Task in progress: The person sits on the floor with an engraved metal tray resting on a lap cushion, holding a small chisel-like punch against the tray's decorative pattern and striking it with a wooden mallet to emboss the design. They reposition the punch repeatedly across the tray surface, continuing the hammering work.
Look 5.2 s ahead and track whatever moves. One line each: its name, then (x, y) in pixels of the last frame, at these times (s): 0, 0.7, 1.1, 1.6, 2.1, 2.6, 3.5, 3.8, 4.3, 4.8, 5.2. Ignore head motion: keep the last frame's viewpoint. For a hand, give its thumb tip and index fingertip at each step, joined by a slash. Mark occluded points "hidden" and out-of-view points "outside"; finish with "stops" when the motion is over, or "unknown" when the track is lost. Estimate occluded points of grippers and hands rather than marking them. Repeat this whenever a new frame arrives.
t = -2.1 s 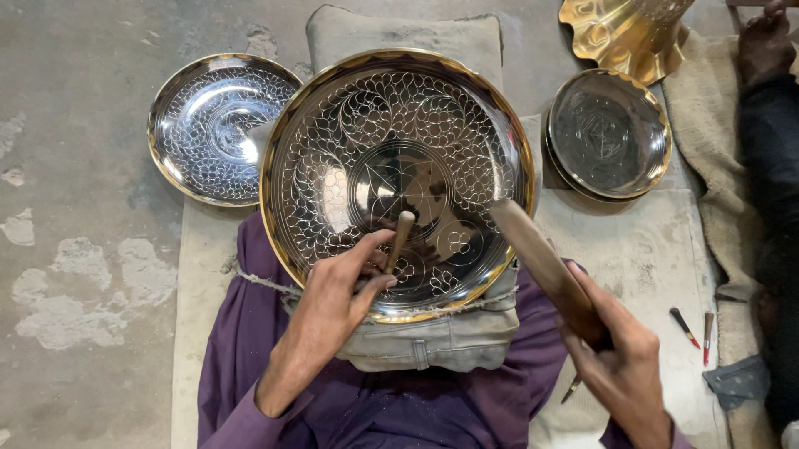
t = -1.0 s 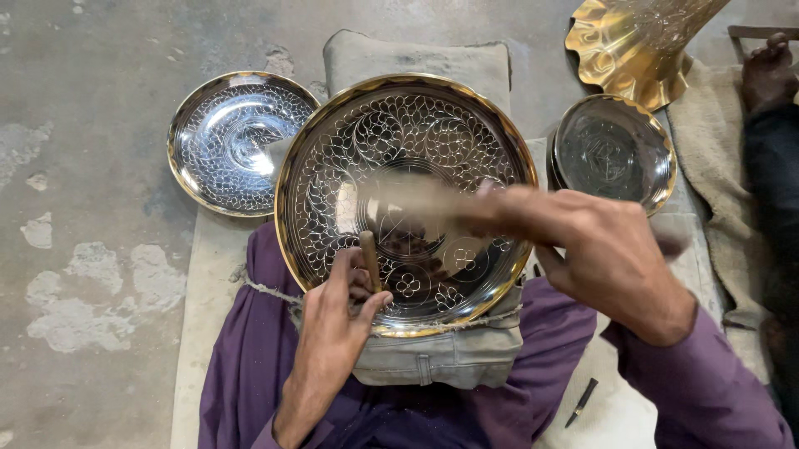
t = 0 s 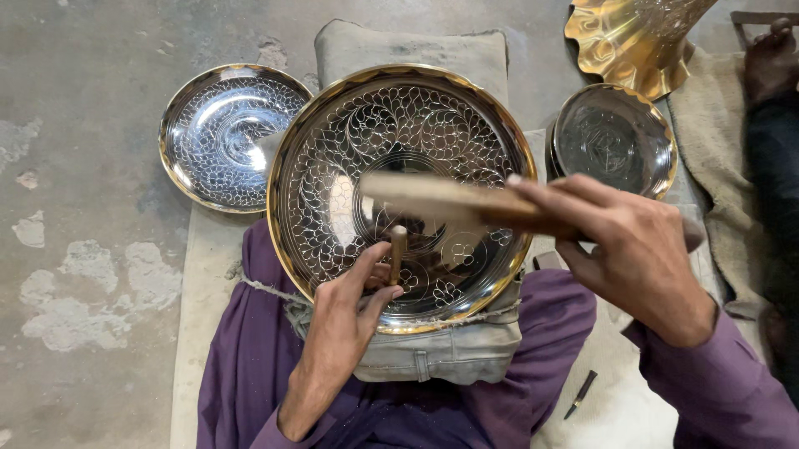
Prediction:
wooden mallet stick: (524, 210) (513, 195) (518, 208) (511, 193) (513, 192) (520, 201) (532, 294) (534, 315) (535, 237) (502, 199) (523, 208)
small chisel-like punch: (397, 256) (377, 258) (373, 263) (373, 261) (371, 260) (383, 259) (442, 283) (439, 277) (390, 258) (379, 264) (377, 269)
left hand: (398, 289)/(392, 242) (392, 289)/(374, 250) (395, 294)/(366, 257) (389, 285)/(368, 249) (391, 286)/(363, 250) (397, 288)/(375, 249) (423, 307)/(447, 265) (405, 300)/(436, 266) (402, 294)/(388, 249) (398, 296)/(378, 257) (397, 293)/(369, 258)
right hand: (554, 231)/(522, 183) (516, 205)/(480, 171) (531, 210)/(475, 189) (520, 198)/(481, 169) (518, 189)/(463, 168) (530, 205)/(480, 180) (557, 350)/(556, 282) (556, 370)/(563, 305) (576, 286)/(563, 217) (533, 214)/(507, 168) (529, 204)/(475, 184)

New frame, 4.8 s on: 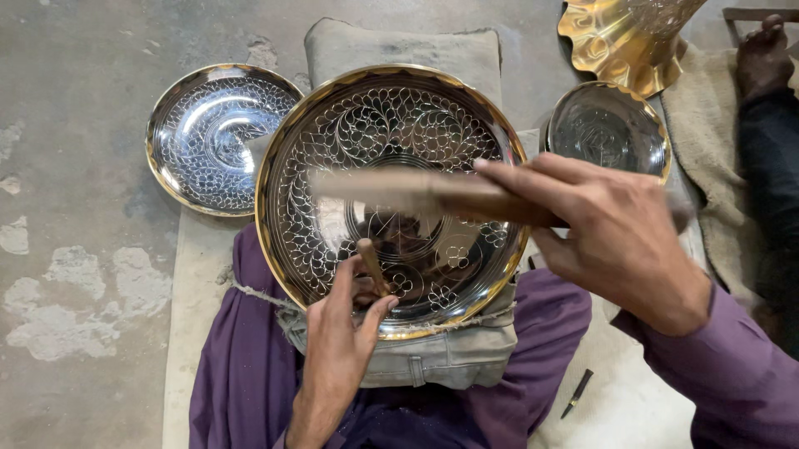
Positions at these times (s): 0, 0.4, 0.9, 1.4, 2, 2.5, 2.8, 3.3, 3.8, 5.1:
wooden mallet stick: (497, 200) (518, 209) (460, 185) (450, 185) (448, 173) (489, 168) (526, 247) (522, 295) (491, 222) (444, 192)
small chisel-like punch: (373, 267) (371, 271) (363, 275) (367, 275) (372, 272) (402, 266) (431, 270) (443, 285) (374, 269) (364, 284)
left hand: (392, 299)/(372, 260) (392, 296)/(363, 261) (389, 294)/(361, 267) (392, 297)/(369, 279) (394, 298)/(370, 264) (407, 303)/(396, 257) (415, 305)/(424, 258) (416, 312)/(441, 271) (394, 298)/(367, 257) (392, 299)/(362, 282)
right hand: (528, 214)/(501, 168) (524, 205)/(469, 185) (513, 199)/(452, 144) (491, 188)/(438, 143) (515, 204)/(463, 139) (537, 230)/(516, 158) (562, 300)/(546, 232) (549, 335)/(548, 284) (553, 267)/(526, 202) (496, 203)/(442, 154)

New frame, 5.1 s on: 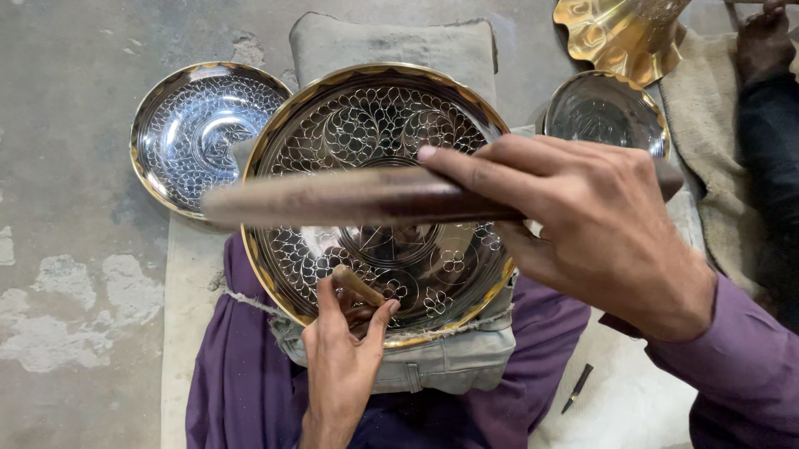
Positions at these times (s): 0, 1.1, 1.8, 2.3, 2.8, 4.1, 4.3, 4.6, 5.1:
wooden mallet stick: (437, 195) (545, 246) (527, 324) (534, 327) (522, 348) (427, 187) (438, 199) (411, 187) (421, 194)
small chisel-like punch: (360, 287) (419, 272) (453, 308) (458, 312) (461, 326) (371, 275) stops
left hand: (389, 302)/(358, 285) (413, 304)/(414, 259) (423, 328)/(467, 302) (424, 320)/(466, 295) (414, 313)/(465, 312) (393, 304)/(367, 272) (392, 301)/(361, 274) (395, 303)/(360, 282) (397, 300)/(364, 275)
right hand: (491, 205)/(434, 155) (567, 273)/(527, 214) (548, 372)/(557, 317) (526, 387)/(547, 353) (519, 401)/(540, 365) (492, 199)/(421, 155) (477, 195)/(414, 173) (478, 215)/(419, 152) (488, 204)/(416, 161)

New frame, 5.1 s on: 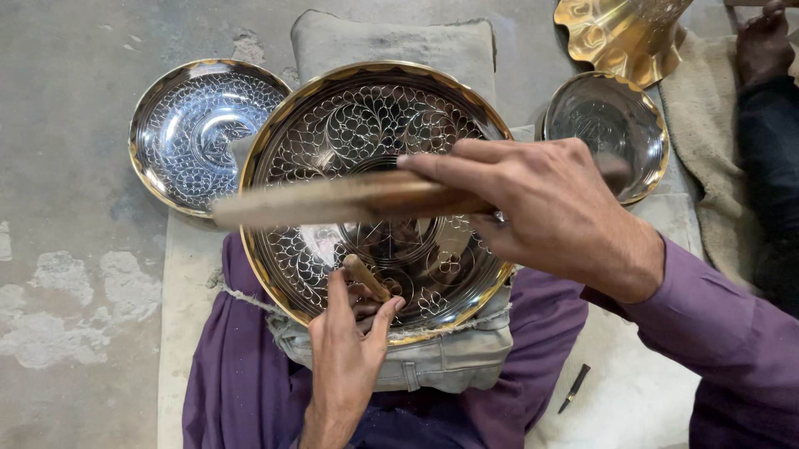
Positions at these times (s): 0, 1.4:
wooden mallet stick: (419, 193) (535, 284)
small chisel-like punch: (368, 279) (450, 286)
left hand: (395, 299)/(362, 273) (423, 318)/(450, 275)
right hand: (487, 203)/(415, 160) (565, 332)/(569, 280)

